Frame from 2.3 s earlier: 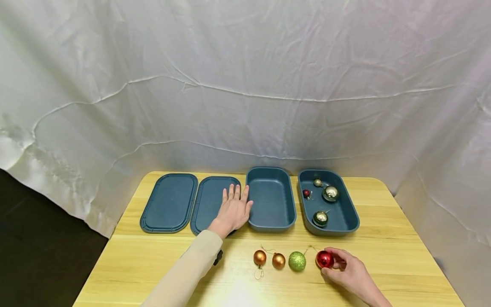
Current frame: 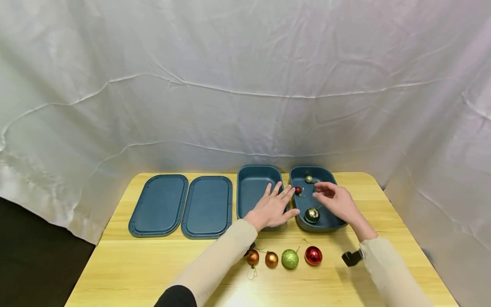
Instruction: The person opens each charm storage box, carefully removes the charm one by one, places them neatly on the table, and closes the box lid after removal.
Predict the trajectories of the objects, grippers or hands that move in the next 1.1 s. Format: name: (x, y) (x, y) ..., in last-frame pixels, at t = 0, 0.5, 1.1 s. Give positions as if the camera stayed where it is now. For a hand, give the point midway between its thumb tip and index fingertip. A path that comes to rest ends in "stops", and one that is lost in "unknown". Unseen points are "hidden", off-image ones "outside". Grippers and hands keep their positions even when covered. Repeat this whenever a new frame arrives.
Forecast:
right hand: (315, 190) (303, 184) (299, 189)

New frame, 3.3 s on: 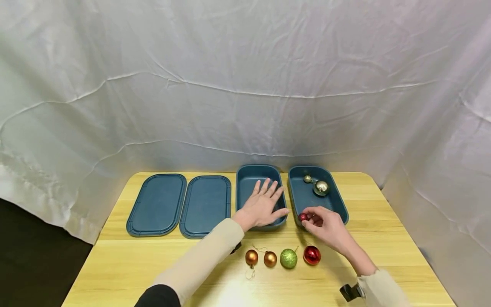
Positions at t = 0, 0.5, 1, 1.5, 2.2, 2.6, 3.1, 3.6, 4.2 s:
small dark red ball ornament: (303, 217) (282, 240) (258, 270) (250, 283) (248, 288) (249, 290) (248, 290) stops
right hand: (304, 218) (283, 242) (258, 271) (250, 285) (248, 291) (248, 293) (248, 292) (257, 276) (299, 226)

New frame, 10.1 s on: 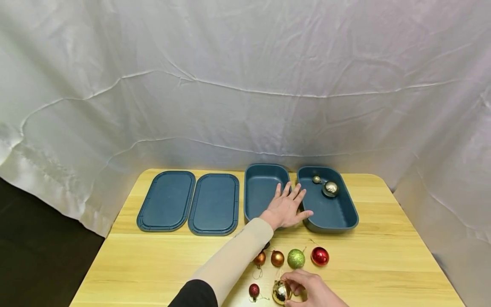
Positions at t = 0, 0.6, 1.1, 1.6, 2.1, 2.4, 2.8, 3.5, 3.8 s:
right hand: (283, 290) (282, 294) (283, 293) (282, 293) (286, 285) (301, 256) (320, 217) (325, 179) (325, 175)

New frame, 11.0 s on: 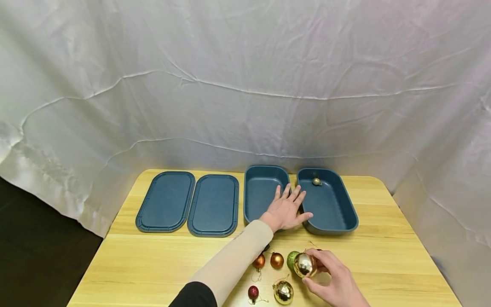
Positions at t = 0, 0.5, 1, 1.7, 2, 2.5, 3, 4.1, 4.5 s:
large gold ball ornament: (305, 265) (303, 273) (305, 284) (305, 287) stops
right hand: (306, 264) (304, 272) (304, 282) (303, 286) (303, 286) (303, 287) (303, 286) (318, 274) (332, 222)

